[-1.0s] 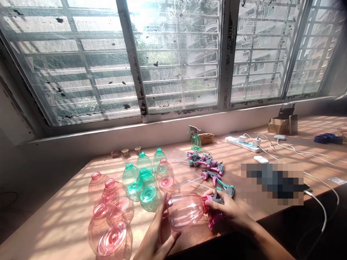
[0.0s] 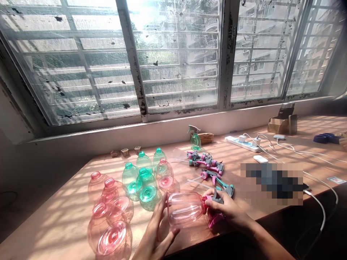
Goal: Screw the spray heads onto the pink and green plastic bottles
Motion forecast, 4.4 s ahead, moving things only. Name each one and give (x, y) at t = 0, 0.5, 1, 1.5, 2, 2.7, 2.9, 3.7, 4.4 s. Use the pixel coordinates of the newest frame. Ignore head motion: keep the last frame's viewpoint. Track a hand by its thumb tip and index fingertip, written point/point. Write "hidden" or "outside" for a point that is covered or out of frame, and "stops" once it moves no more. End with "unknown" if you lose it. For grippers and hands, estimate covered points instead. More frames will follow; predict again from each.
pink plastic bottle: (185, 208) (185, 207) (186, 209) (187, 214) (177, 218) (168, 240) (168, 242) (211, 145) (208, 144)
pink and grey spray head: (215, 204) (215, 204) (216, 205) (217, 208) (217, 225) (210, 243) (209, 236) (216, 131) (211, 132)
left hand: (174, 227)/(165, 195) (174, 226)/(166, 195) (176, 230)/(169, 200) (179, 241)/(180, 222) (158, 220)/(165, 198) (138, 223)/(152, 214) (136, 229)/(148, 218) (185, 240)/(185, 213) (187, 241)/(186, 210)
right hand: (205, 202)/(206, 202) (205, 201)/(206, 200) (204, 201)/(205, 201) (206, 202)/(208, 205) (201, 234)/(200, 223) (196, 248)/(193, 241) (197, 234)/(195, 238) (212, 133)/(214, 132) (216, 135)/(218, 132)

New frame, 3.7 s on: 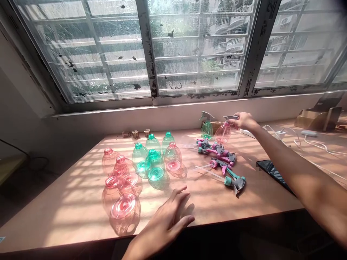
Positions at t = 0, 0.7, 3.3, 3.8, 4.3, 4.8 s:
pink plastic bottle: (118, 199) (118, 199) hidden hidden (181, 197) (176, 192)
pink and grey spray head: (221, 166) (221, 166) (221, 166) (221, 166) (216, 161) (220, 160)
right hand: (227, 120)/(229, 119) (231, 123)/(234, 120) (234, 165)/(235, 161) (222, 165)/(222, 161) (222, 157)/(224, 159) (219, 160)/(216, 157)

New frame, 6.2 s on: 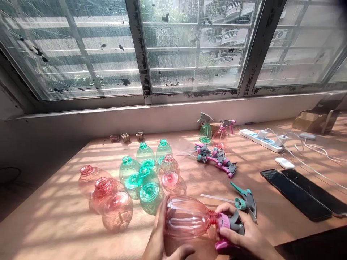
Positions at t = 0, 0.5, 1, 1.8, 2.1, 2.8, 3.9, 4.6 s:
pink plastic bottle: (188, 217) (187, 210) (191, 214) (188, 218) (190, 219) (189, 221) stops
pink and grey spray head: (230, 227) (228, 216) (229, 219) stops
left hand: (183, 237)/(166, 197) (175, 225)/(163, 195) (180, 228)/(170, 197) (182, 240)/(169, 198) (185, 241)/(168, 197) (184, 243)/(168, 196) (178, 229)/(160, 196) (182, 247)/(169, 198)
right hand: (221, 231)/(217, 218) (215, 212)/(212, 210) (216, 220)/(215, 213) (214, 225)/(215, 216) (217, 223)/(215, 213) (215, 225)/(215, 215) (215, 224)/(214, 215) (217, 224)/(214, 212)

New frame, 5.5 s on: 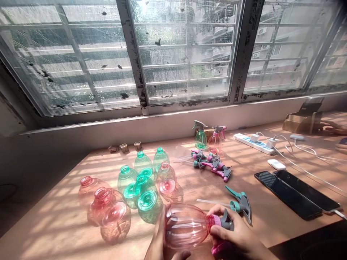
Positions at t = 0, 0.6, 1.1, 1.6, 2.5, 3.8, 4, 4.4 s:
left hand: (180, 253)/(165, 205) (179, 246)/(162, 205) (181, 246)/(163, 203) (181, 247)/(163, 204) (177, 253)/(165, 203) (179, 246)/(165, 205) (185, 259)/(165, 204) (181, 250)/(162, 204)

